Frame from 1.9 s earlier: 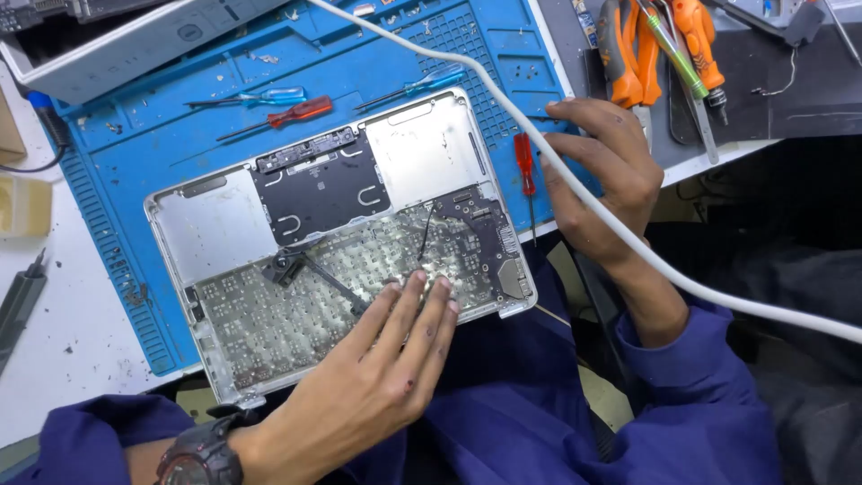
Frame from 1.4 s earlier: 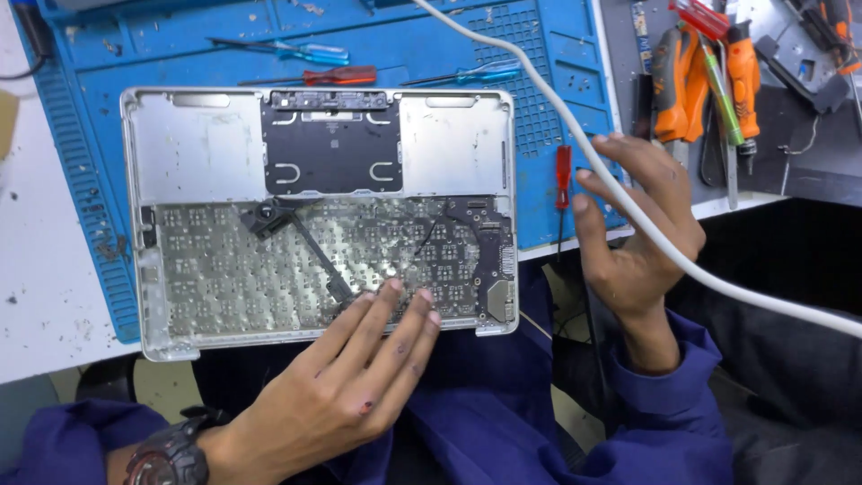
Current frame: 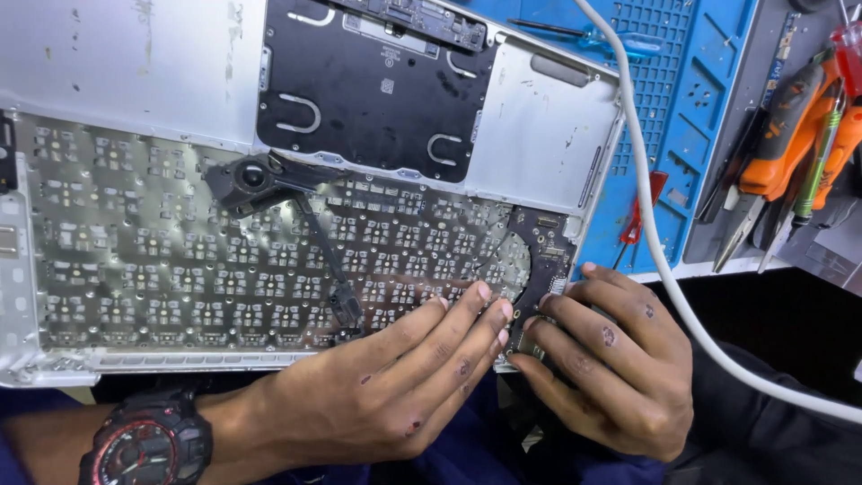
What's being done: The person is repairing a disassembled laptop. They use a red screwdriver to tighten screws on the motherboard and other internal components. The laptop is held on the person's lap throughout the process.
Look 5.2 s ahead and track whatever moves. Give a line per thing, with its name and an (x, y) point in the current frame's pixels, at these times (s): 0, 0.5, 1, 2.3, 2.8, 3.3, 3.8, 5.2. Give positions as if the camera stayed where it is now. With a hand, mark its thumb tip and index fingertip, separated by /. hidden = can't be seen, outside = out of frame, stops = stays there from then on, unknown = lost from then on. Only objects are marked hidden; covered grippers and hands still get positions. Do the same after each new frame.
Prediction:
left hand: (467, 392)/(502, 328) (456, 392)/(495, 327) (454, 376)/(504, 312) (464, 367)/(509, 311) (452, 361)/(499, 303) (458, 365)/(507, 319) (470, 384)/(518, 328) (455, 374)/(519, 332)
right hand: (509, 354)/(531, 330) (509, 354)/(522, 327) (512, 353)/(524, 327) (491, 379)/(515, 331) (518, 352)/(521, 337) (525, 367)/(523, 346) (533, 371)/(531, 351) (505, 400)/(535, 358)

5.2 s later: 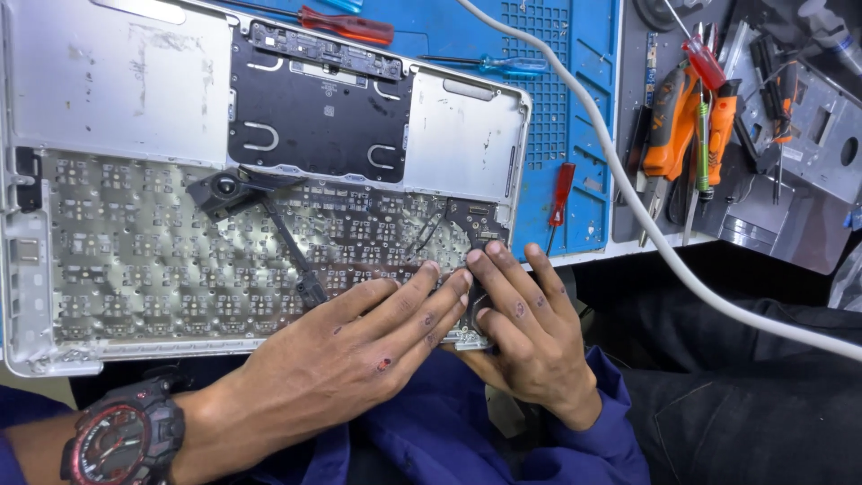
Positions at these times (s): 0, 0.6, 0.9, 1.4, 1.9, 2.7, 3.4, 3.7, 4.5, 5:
silver laptop top case: (264, 186) (270, 187) (279, 197) (264, 194) (265, 185) (266, 195) (285, 184) (285, 186) (278, 185) (274, 183)
left hand: (414, 340)/(462, 298) (425, 340)/(465, 290) (438, 315)/(477, 255) (433, 310)/(476, 248) (447, 312)/(470, 255) (436, 321)/(479, 263) (434, 307)/(483, 256) (436, 310)/(481, 256) (441, 313)/(482, 257) (443, 312)/(463, 260)
right hand: (457, 358)/(485, 325) (473, 350)/(477, 310) (494, 353)/(493, 310) (494, 345)/(496, 292) (471, 341)/(487, 323) (508, 380)/(502, 370) (567, 333)/(570, 342) (556, 328)/(553, 332) (465, 349)/(465, 329) (469, 347)/(484, 325)

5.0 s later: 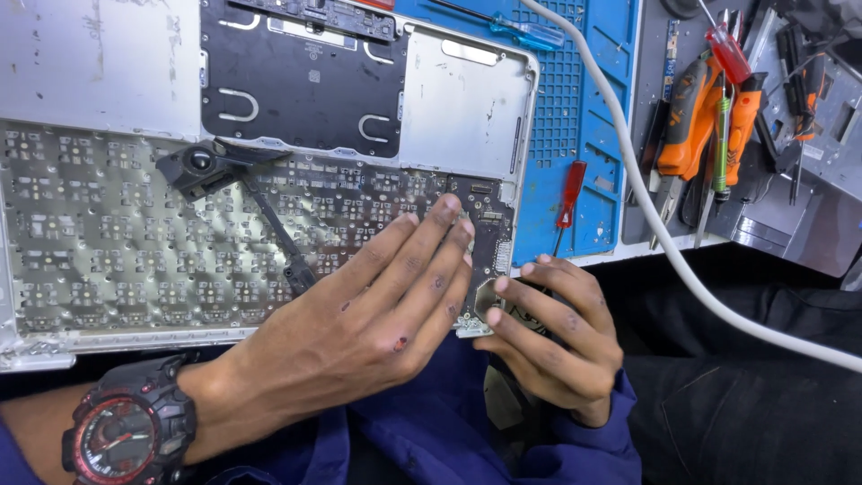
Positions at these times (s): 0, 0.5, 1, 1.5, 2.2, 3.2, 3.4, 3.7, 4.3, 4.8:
silver laptop top case: (259, 162) (255, 163) (256, 164) (257, 167) (257, 161) (235, 165) (230, 178) (244, 182) (251, 169) (255, 176)
left hand: (445, 302)/(467, 246) (434, 311)/(461, 257) (428, 315)/(460, 272) (426, 319)/(457, 258) (434, 327)/(452, 279) (434, 342)/(446, 302) (414, 371)/(438, 317) (418, 347)/(442, 297) (442, 305)/(470, 223) (439, 300)/(468, 223)
right hand: (473, 338)/(489, 315) (471, 342)/(500, 303) (467, 329)/(494, 297) (479, 318)/(468, 305) (482, 304)/(471, 305) (479, 345)/(480, 300) (477, 315)/(457, 296) (473, 314)/(455, 290) (485, 298)/(462, 281) (479, 294)/(470, 278)

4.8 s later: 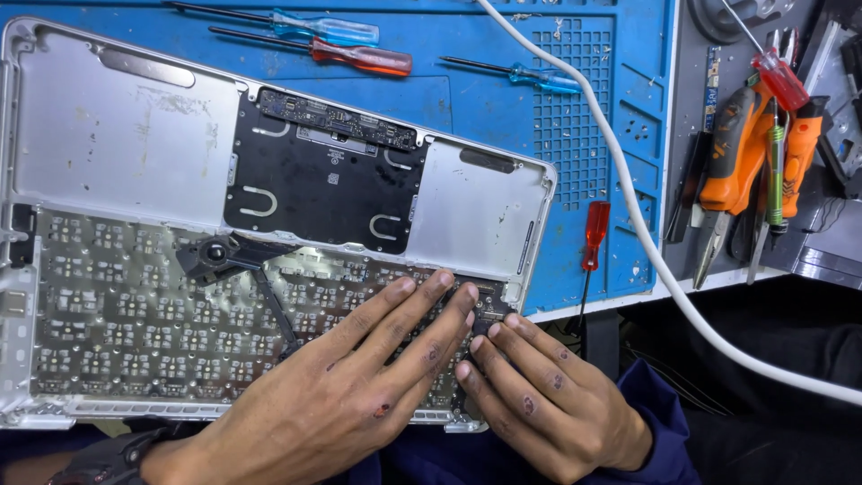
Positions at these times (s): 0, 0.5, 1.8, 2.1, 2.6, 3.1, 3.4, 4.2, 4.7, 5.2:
silver laptop top case: (267, 248) (262, 244) (267, 250) (259, 250) (271, 243) (267, 242) (249, 249) (338, 274) (346, 272) (363, 266)
left hand: (428, 392)/(469, 315) (413, 381)/(463, 308) (401, 375)/(451, 305) (391, 378)/(450, 310) (389, 371)/(442, 310) (390, 370)/(436, 312) (381, 380)/(443, 335) (458, 403)/(472, 359) (468, 416)/(500, 384) (482, 453)/(509, 400)
right hand: (473, 387)/(464, 370) (457, 459)/(469, 413) (439, 411)/(443, 396) (453, 440)/(475, 408) (434, 428)/(445, 386) (432, 434)/(441, 383) (452, 439)/(463, 392) (473, 438)/(450, 410) (464, 431)/(452, 405) (464, 436)/(456, 403)

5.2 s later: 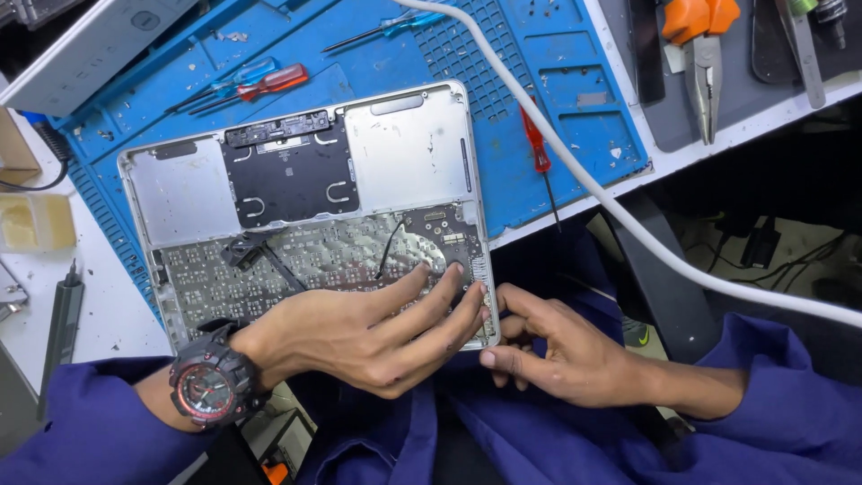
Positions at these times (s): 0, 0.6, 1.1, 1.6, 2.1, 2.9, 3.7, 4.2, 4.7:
silver laptop top case: (310, 226) (312, 224) (311, 221) (309, 224) (303, 220) (297, 223) (293, 229) (288, 228) (286, 227)
left hand: (442, 356)/(479, 308) (441, 344)/(482, 308) (440, 346)/(482, 305) (438, 345)/(479, 307) (437, 338)/(470, 294) (432, 329)/(464, 291) (429, 300)/(446, 284) (442, 293)/(432, 290) (428, 263)/(432, 255)
right hand: (478, 357)/(473, 331) (480, 356)/(476, 332) (479, 354)/(472, 330) (479, 354)/(469, 326) (478, 352)/(473, 328) (469, 354)/(470, 347) (469, 352)/(468, 346) (464, 349)/(462, 346) (466, 345)/(465, 348)

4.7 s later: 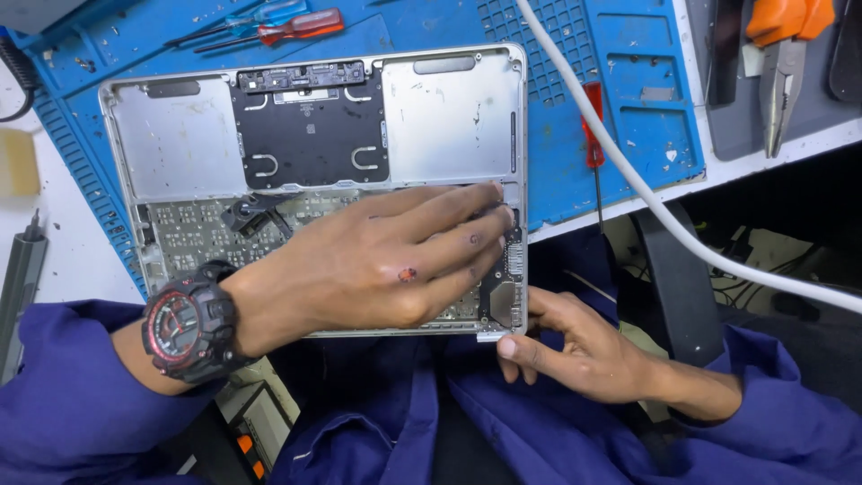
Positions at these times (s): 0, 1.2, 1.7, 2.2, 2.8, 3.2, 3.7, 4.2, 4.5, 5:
silver laptop top case: (318, 194) (313, 198) (313, 193) (308, 192) (301, 193) stops
left hand: (482, 251)/(487, 243) (465, 204)/(534, 200) (421, 264)/(446, 212) (413, 250)/(449, 212) (454, 201)/(469, 182) (461, 191)/(461, 185) (437, 186)/(473, 169) (447, 180)/(468, 179) (452, 191)/(464, 181) (450, 193)/(461, 183)
right hand: (500, 340)/(494, 342) (492, 307)/(498, 322) (496, 299)/(474, 294) (494, 303)/(466, 286) (485, 348)/(479, 305) (485, 350)/(481, 308) (491, 318)/(483, 305) (496, 332)/(477, 300) (499, 309)/(491, 311) (482, 329)/(491, 317)

